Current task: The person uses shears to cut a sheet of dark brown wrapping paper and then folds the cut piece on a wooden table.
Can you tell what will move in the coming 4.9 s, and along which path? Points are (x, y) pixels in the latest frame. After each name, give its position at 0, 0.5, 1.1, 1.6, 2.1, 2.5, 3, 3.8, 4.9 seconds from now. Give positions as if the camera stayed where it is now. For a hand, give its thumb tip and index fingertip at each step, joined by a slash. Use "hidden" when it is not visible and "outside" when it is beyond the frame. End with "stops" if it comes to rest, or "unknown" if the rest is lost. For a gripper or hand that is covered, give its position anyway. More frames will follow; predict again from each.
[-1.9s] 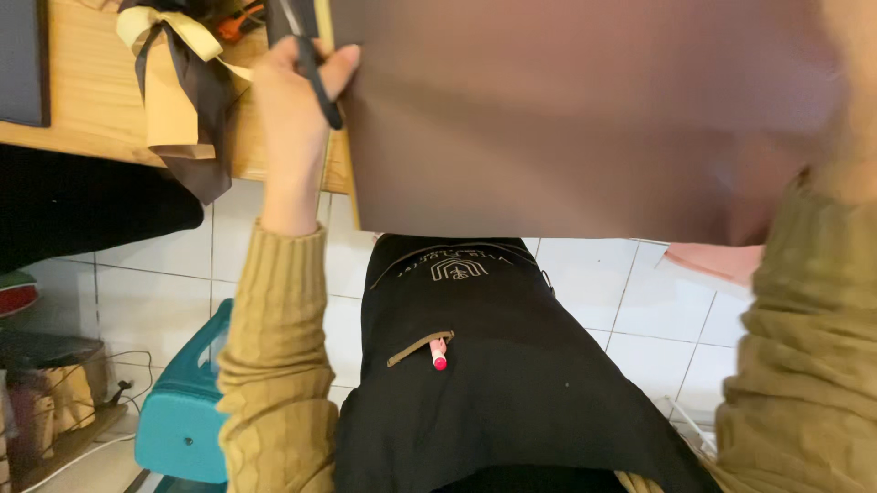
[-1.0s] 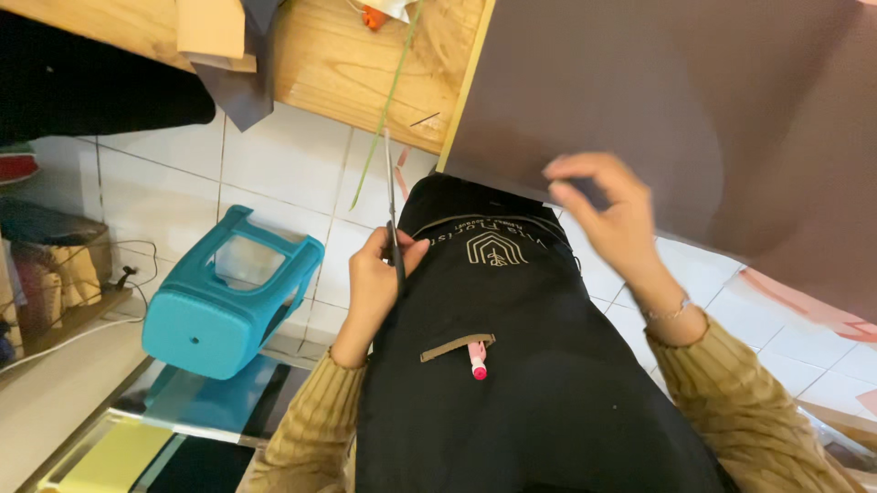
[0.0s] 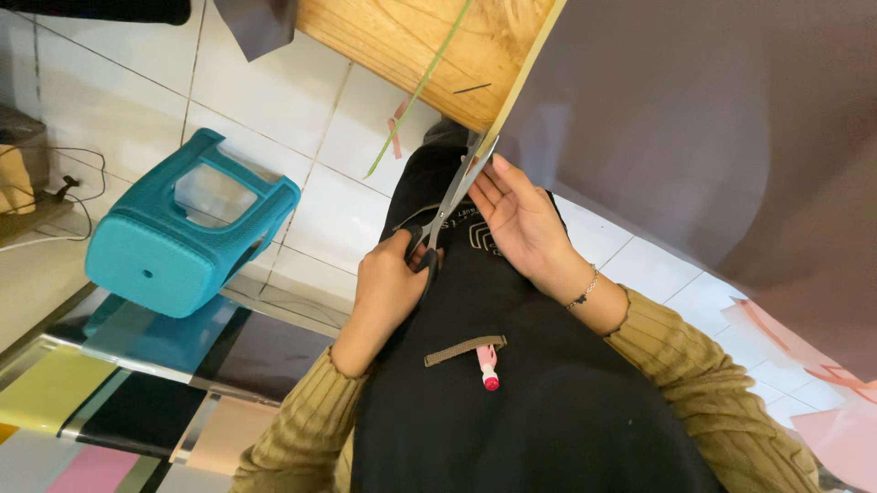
black-handled scissors: (441, 219) (450, 217) (451, 216) (449, 216) (448, 216) (450, 216) (458, 206) (458, 210) (462, 198)
thin gold paper edge strip: (525, 75) (521, 80) (518, 84) (517, 85) (518, 86) (518, 89) (518, 92) (517, 99) (508, 104)
left hand: (444, 256)/(421, 259) (444, 253)/(432, 253) (445, 255)/(433, 256) (440, 250)/(431, 258) (439, 250)/(429, 260) (440, 248)/(430, 258) (455, 243)/(442, 245) (454, 241)/(442, 252) (459, 237)/(445, 241)
right hand: (496, 158)/(486, 152) (495, 164)/(482, 157) (495, 166)/(482, 158) (493, 167)/(482, 158) (494, 167)/(483, 159) (493, 167)/(480, 160) (490, 174)/(475, 167) (491, 178)/(476, 173) (482, 186)/(472, 187)

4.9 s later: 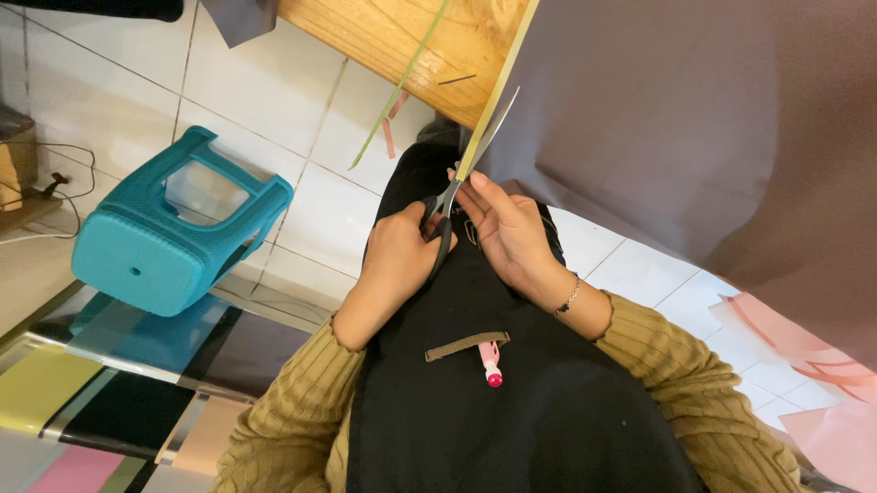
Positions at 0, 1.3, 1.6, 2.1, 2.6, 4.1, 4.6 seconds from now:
black-handled scissors: (452, 189) (457, 181) (458, 176) (463, 159) (468, 144) (473, 136) (473, 135)
dark brown wrapping paper sheet: (692, 144) (707, 133) (708, 130) (713, 128) (713, 124) stops
thin gold paper edge strip: (497, 89) (502, 81) (502, 78) (500, 78) (497, 74) (496, 64) (495, 61)
left hand: (449, 228)/(435, 233) (452, 218)/(434, 226) (451, 215)/(433, 217) (455, 204)/(435, 205) (462, 201)/(440, 200) (467, 191)/(442, 178) (468, 189)/(439, 176)
right hand: (472, 175)/(462, 176) (474, 177)/(474, 194) (473, 181)/(471, 197) (472, 182)/(470, 191) stops

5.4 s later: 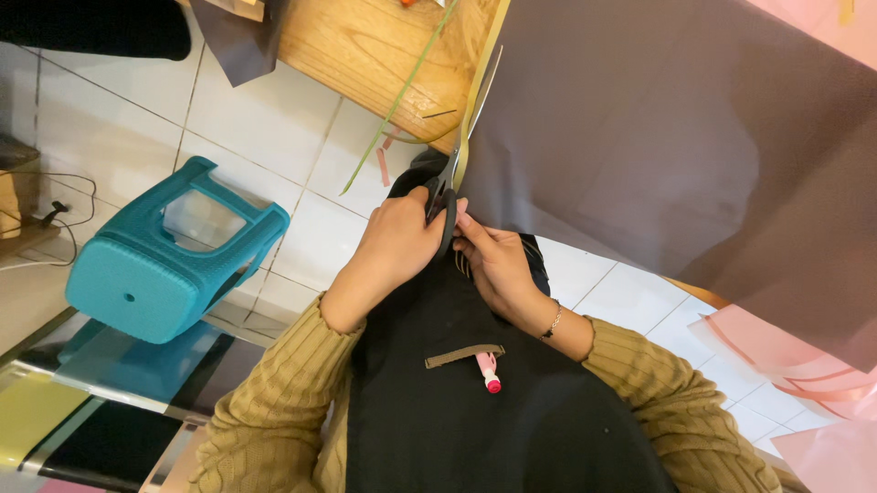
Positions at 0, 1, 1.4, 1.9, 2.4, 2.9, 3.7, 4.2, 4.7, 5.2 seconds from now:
black-handled scissors: (455, 157) (464, 140) (471, 125) (478, 111) (479, 98) (482, 87) (485, 83) (491, 80) (497, 135) (514, 150)
dark brown wrapping paper sheet: (676, 151) (685, 151) (695, 150) (700, 152) (702, 149) (702, 151) (705, 151) (720, 151) (732, 177) (731, 223)
thin gold paper edge strip: (474, 96) (478, 82) (482, 73) (487, 69) (487, 67) (486, 72) (497, 52) (513, 38) (555, 90) (608, 102)
left hand: (448, 208)/(425, 199) (464, 187)/(440, 202) (472, 179)/(445, 195) (483, 163)/(454, 178) (482, 149)/(454, 163) (478, 148)/(451, 160) (484, 141)/(455, 150) (482, 149)/(457, 148) (455, 198)/(439, 183) (459, 228)/(441, 197)
right hand: (460, 216)/(450, 215) (462, 223)/(453, 221) (463, 224)/(454, 224) (462, 222)/(453, 228) (462, 224)/(452, 227) (464, 225)/(454, 225) (462, 223)/(454, 224) (482, 286)/(458, 244) (661, 38)/outside (715, 116)/(712, 102)

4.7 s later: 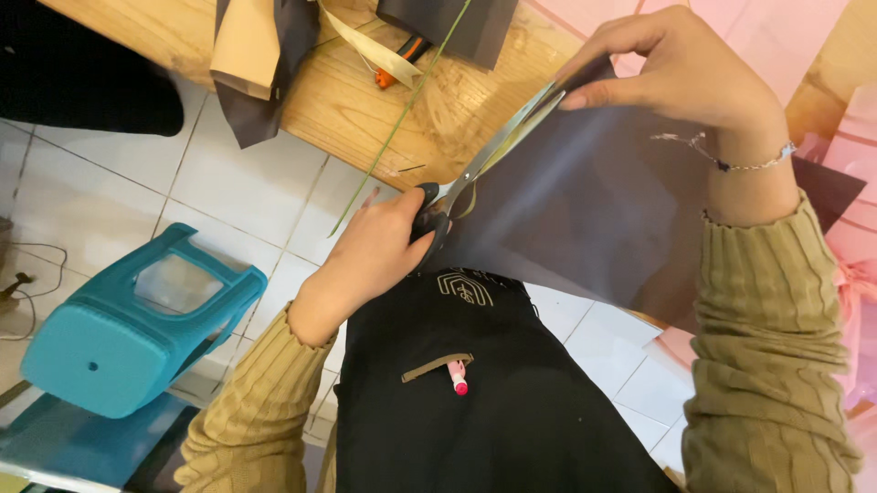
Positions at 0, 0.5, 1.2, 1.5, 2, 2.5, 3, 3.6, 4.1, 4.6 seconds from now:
black-handled scissors: (462, 182) (475, 189) (497, 187) (502, 181) (502, 186) (501, 190) (501, 190) (507, 194) (517, 191) (516, 191)
dark brown wrapping paper sheet: (630, 199) (629, 227) (645, 227) (651, 224) (654, 227) (659, 229) stops
thin gold paper edge strip: (500, 144) (535, 148) (562, 147) (566, 140) (571, 145) (575, 142) (577, 148) stops
left hand: (430, 233)/(417, 221) (435, 253)/(419, 228) (453, 249)/(436, 227) (452, 248)/(435, 228) (448, 255)/(428, 239) (444, 253)/(422, 248) (439, 253)/(420, 249) (454, 252)/(422, 252) (460, 252)/(432, 248) (459, 248)/(428, 248)
right hand: (567, 107)/(565, 79) (603, 153)/(602, 146) (639, 149)/(606, 131) (649, 142)/(613, 121) (655, 144)/(619, 119) (656, 145)/(623, 126) (653, 151)/(619, 150) (635, 154)/(615, 141) (626, 162)/(612, 152) (627, 161)/(612, 150)

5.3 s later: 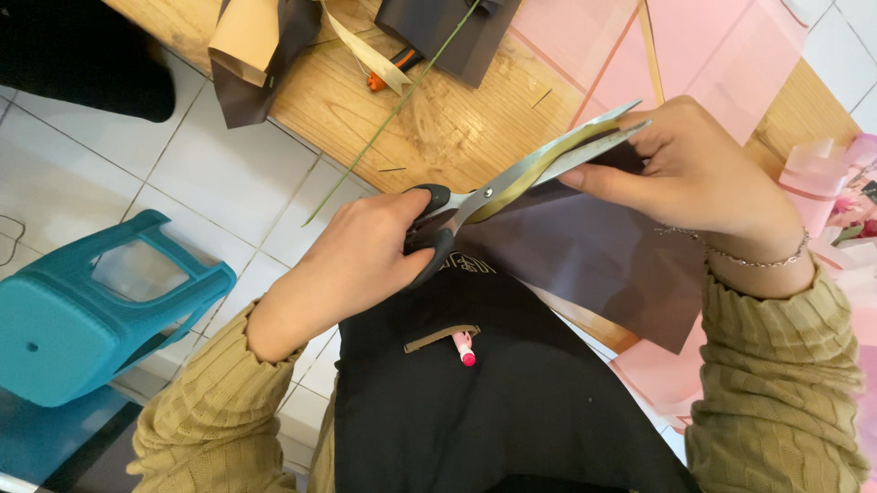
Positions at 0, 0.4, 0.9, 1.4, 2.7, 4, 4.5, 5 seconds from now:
black-handled scissors: (486, 193) (490, 191) (495, 188) (507, 181) (455, 67) (325, 97) (337, 73) (360, 69)
dark brown wrapping paper sheet: (610, 240) (610, 239) (611, 237) (622, 232) (593, 168) (572, 144) (583, 146) (587, 161)
thin gold paper edge strip: (541, 162) (541, 162) (545, 160) (553, 153) (534, 39) (848, 28) stops
left hand: (426, 246)/(408, 235) (435, 241)/(410, 236) (444, 236)/(420, 230) (456, 235)/(434, 224) (420, 130)/(399, 101) (318, 151)/(297, 162) (331, 125)/(300, 102) (360, 114)/(347, 101)
right hand: (565, 177)/(551, 164) (562, 175)/(556, 174) (553, 177)/(583, 185) (546, 181)/(520, 160) (565, 25)/(565, 30) (665, 84)/(704, 47) (556, 205)/(596, 164) (537, 239)/(579, 188)

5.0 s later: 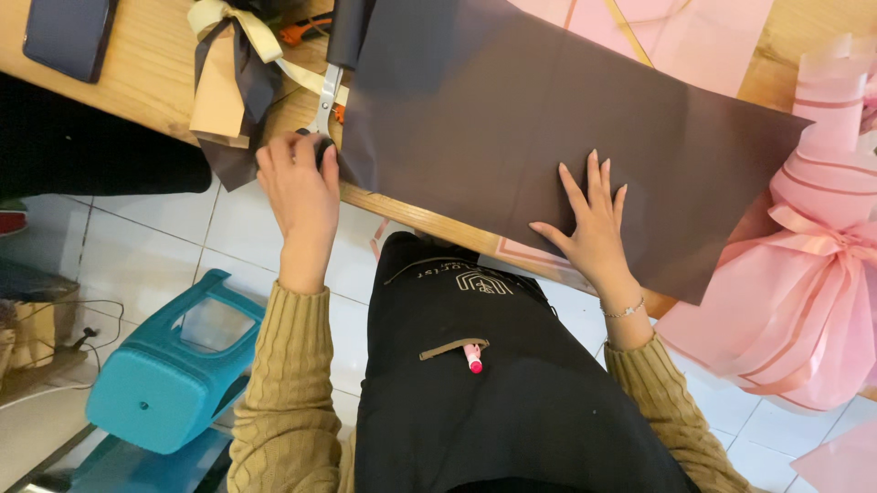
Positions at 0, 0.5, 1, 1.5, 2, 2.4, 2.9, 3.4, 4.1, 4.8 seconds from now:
dark brown wrapping paper sheet: (562, 137) (578, 163) (562, 177) (561, 185) (567, 186) (568, 185) (572, 186) (538, 171) (540, 175) (591, 191)
left hand: (333, 153)/(318, 145) (505, 194)/(508, 182) (517, 193)/(510, 166) (468, 195)/(449, 177) (466, 188)/(456, 179) (471, 187)/(460, 177) (471, 189)/(461, 179) (492, 198)/(483, 187) (496, 169)/(491, 182) (509, 226)/(508, 209)
right hand: (531, 225)/(562, 165) (536, 214)/(575, 164) (550, 210)/(572, 172) (550, 229)/(563, 196) (616, 294)/(611, 294) (620, 297)/(601, 307) (642, 299)/(641, 276) (499, 249)/(485, 217) (486, 279)/(485, 214) (602, 224)/(616, 203)

